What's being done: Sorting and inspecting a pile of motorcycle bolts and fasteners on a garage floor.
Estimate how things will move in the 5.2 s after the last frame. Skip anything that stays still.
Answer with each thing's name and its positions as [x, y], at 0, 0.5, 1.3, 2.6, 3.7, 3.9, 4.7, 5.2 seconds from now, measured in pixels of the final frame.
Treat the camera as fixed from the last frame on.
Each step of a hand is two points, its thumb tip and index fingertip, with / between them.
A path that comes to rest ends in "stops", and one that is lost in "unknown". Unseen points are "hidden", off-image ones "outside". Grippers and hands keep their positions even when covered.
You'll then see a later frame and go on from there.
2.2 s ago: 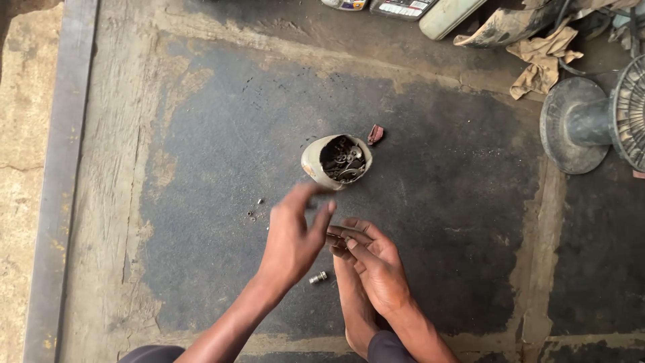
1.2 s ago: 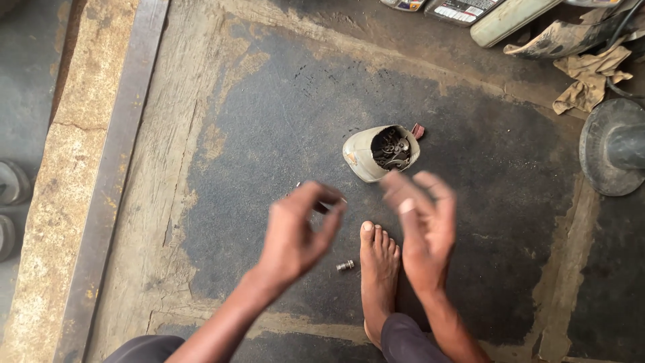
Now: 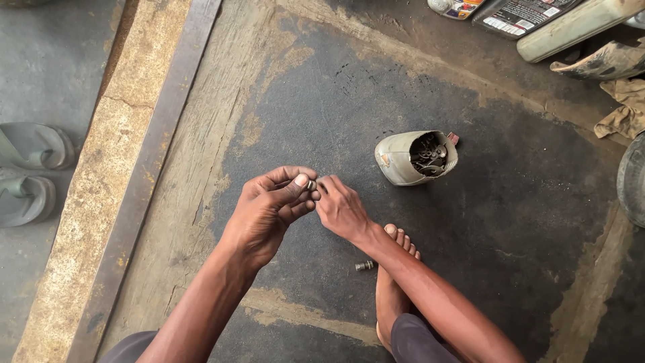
bunch of small nuts and clips: [311, 186] [312, 181] [307, 175] hidden [303, 179] [299, 180] [298, 182] [307, 189]
left hand: [305, 180]/[312, 177] [303, 176]/[313, 173] [310, 180]/[312, 168] [311, 180]/[314, 181] [304, 167]/[311, 159] [301, 164]/[301, 155] [290, 167]/[298, 161] [298, 170]/[308, 167]
right hand: [319, 198]/[320, 190] [319, 200]/[323, 197] [337, 198]/[329, 201] [317, 208]/[322, 202] [337, 213]/[336, 207] [331, 216]/[330, 212] [333, 208]/[334, 205] [358, 201]/[347, 200]

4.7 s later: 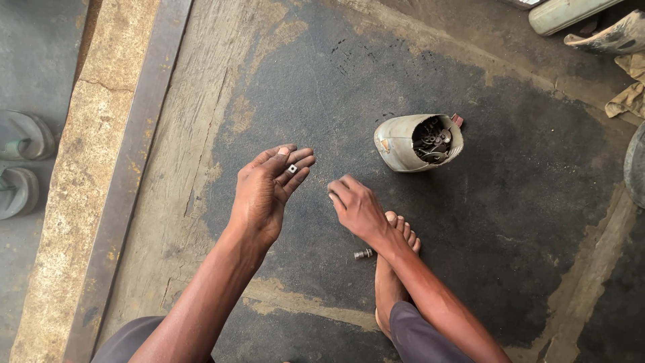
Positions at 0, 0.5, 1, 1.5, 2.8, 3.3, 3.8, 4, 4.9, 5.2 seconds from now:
large silver bolt with nut: [363, 254] [363, 254] [363, 254] [363, 254] [421, 194] [385, 213] [385, 216] [384, 218] [460, 161] hidden
left hand: [282, 153]/[292, 147] [291, 156]/[303, 152] [291, 145]/[301, 133] [280, 153]/[279, 166] [347, 189]/[339, 168] [376, 215]/[374, 201] [379, 228]/[380, 214] [373, 227]/[369, 215] [359, 207]/[337, 141] [352, 207]/[338, 147]
right hand: [331, 194]/[332, 191] [356, 186]/[344, 185] [361, 170]/[341, 170] [497, 162]/[470, 143] [417, 204]/[425, 187] [383, 226]/[387, 208] [389, 221]/[389, 213] [378, 222]/[385, 210] [456, 176]/[480, 159] [492, 149]/[509, 132]

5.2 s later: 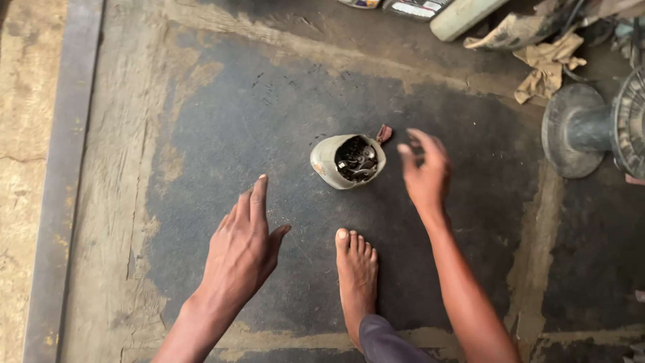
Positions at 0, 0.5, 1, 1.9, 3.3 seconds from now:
cut-open plastic bottle of fasteners: [348, 161] [348, 161] [348, 161] [351, 162] [335, 109]
left hand: [289, 227]/[259, 175] [294, 238]/[269, 181] [294, 239]/[274, 181] [299, 241]/[284, 184] [230, 254]/[202, 193]
right hand: [405, 145]/[414, 127] [395, 146]/[398, 136] [387, 147]/[389, 136] [329, 177]/[378, 142] [319, 120]/[361, 82]

